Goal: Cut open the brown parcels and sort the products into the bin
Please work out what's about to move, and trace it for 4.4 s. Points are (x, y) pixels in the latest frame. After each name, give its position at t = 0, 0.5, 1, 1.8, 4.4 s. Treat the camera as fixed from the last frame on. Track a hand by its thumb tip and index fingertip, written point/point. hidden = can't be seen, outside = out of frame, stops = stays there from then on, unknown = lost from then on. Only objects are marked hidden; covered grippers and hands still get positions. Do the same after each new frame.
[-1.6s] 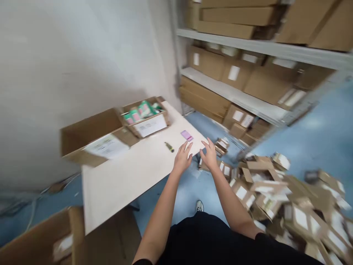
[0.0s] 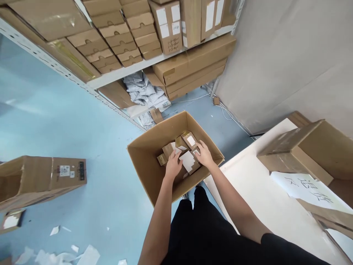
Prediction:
small taped brown parcel: (190, 141) (188, 137) (190, 138) (186, 145) (293, 238)
left hand: (181, 160)/(181, 152) (183, 151)/(183, 146) (182, 153)/(182, 148) (184, 150)/(183, 146) (284, 235)/(294, 227)
right hand: (196, 152)/(195, 143) (190, 142)/(188, 136) (190, 136)/(190, 130) (188, 147)/(187, 143) (291, 263)/(309, 258)

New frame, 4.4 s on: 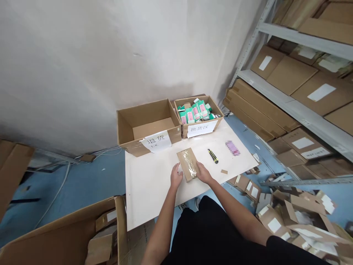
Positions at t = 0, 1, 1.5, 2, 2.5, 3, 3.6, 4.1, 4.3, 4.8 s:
small taped brown parcel: (189, 164) (193, 162) (191, 160) (194, 159) (190, 163) (190, 163) (190, 163) (191, 165) (186, 165) (184, 167)
yellow and black utility knife: (213, 155) (211, 153) (190, 153) (211, 170) (204, 150) (206, 159) (204, 157) (204, 161) (202, 154) (200, 161)
left hand: (182, 173)/(179, 162) (192, 169)/(183, 156) (195, 168)/(184, 156) (195, 168)/(186, 156) (194, 171)/(186, 165) (191, 171)/(187, 163) (183, 167)/(179, 161) (188, 175)/(192, 163) (188, 175)/(184, 164) (190, 174)/(185, 165)
right hand: (197, 175)/(196, 161) (212, 156)/(212, 154) (191, 158)/(187, 152) (214, 173)/(208, 167) (203, 154)/(206, 149) (208, 164)/(204, 158) (198, 163)/(204, 153) (199, 169)/(204, 157) (198, 162)/(203, 152) (203, 164)/(200, 160)

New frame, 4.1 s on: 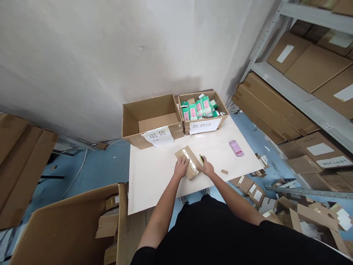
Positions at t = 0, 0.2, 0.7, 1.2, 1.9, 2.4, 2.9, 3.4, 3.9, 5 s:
small taped brown parcel: (189, 162) (184, 162) (182, 164) (185, 163) (185, 162) (169, 162) (166, 165) (172, 165) (174, 162) (174, 160)
yellow and black utility knife: (202, 160) (201, 152) (198, 159) (202, 164) (199, 154) (180, 157) (174, 156) (168, 155) (188, 172) (189, 156)
left hand: (185, 172)/(190, 161) (185, 172)/(183, 161) (187, 171)/(183, 161) (182, 164)/(178, 157) (177, 166)/(176, 164) (166, 172)/(162, 170) (167, 170)/(156, 160) (173, 170)/(165, 158) (173, 169)/(164, 157) (174, 168)/(173, 161)
right hand: (197, 167)/(204, 156) (196, 160)/(203, 150) (200, 162)/(198, 158) (201, 168)/(204, 161) (196, 150)/(196, 155) (177, 155)/(177, 159) unknown

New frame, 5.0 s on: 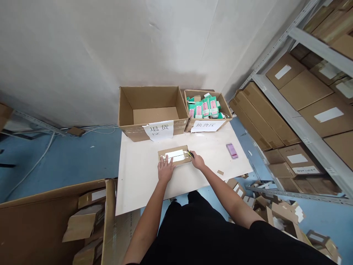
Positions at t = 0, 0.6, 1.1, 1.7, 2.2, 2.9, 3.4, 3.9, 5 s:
small taped brown parcel: (174, 157) (174, 156) (171, 153) (180, 156) (181, 155) (182, 155) (182, 159) (185, 160) (184, 163)
yellow and black utility knife: (191, 155) (197, 162) (189, 147) (201, 146) (198, 159) (200, 168) (206, 155) stops
left hand: (174, 165)/(172, 158) (175, 163)/(170, 155) (167, 167)/(162, 157) (183, 164)/(181, 155) (187, 163)/(183, 154) (188, 162)/(183, 153) (183, 161)/(180, 153) (181, 159)/(174, 155) (172, 164)/(168, 155)
right hand: (190, 159)/(190, 152) (195, 165)/(199, 158) (182, 148)/(194, 141) (198, 150)/(204, 143) (200, 162)/(199, 155) (202, 171)/(200, 165) (211, 159)/(213, 159) unknown

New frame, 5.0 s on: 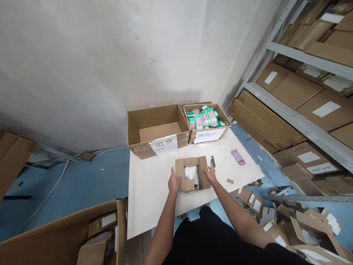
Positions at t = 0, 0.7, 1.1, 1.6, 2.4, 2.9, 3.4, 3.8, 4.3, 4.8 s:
small taped brown parcel: (191, 174) (192, 175) (193, 174) (193, 173) (192, 171) (184, 169) (163, 176) (160, 178) stops
left hand: (180, 177)/(175, 167) (188, 190)/(189, 187) (191, 193)/(190, 192) (191, 191)/(192, 192) (193, 187)/(193, 177) (183, 183)/(185, 179) (160, 191)/(162, 191) (158, 193)/(161, 185) (193, 174)/(191, 165) (194, 175)/(191, 164)
right hand: (204, 170)/(205, 162) (195, 185)/(190, 175) (195, 181)/(189, 171) (198, 170)/(193, 168) (187, 175)/(188, 166) (190, 176)/(189, 170) (192, 164)/(192, 160) (194, 169)/(193, 163) (196, 168)/(194, 161) (200, 165)/(196, 163)

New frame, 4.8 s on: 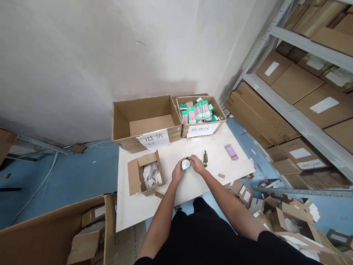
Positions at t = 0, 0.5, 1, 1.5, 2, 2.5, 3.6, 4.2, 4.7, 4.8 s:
green product carton: (186, 164) (186, 169) (191, 176) (185, 167) (188, 168) stops
pale green tumbler: hidden hidden hidden hidden (188, 167) (187, 167) (197, 145) (208, 138) (216, 135) (216, 134)
left hand: (185, 170)/(182, 160) (180, 168)/(181, 166) (192, 177)/(190, 177) (185, 172)/(179, 161) (190, 173)/(187, 163) (190, 173)/(186, 163) (192, 162)/(177, 148) (217, 136)/(189, 117) (222, 131)/(194, 117) (224, 131)/(195, 117)
right hand: (191, 162)/(187, 158) (189, 161)/(189, 160) (189, 173)/(191, 172) (184, 171)/(184, 163) (192, 166)/(189, 165) (193, 165)/(189, 163) (194, 144)/(193, 132) (207, 152)/(209, 123) (220, 151)/(219, 124) (217, 150)/(220, 123)

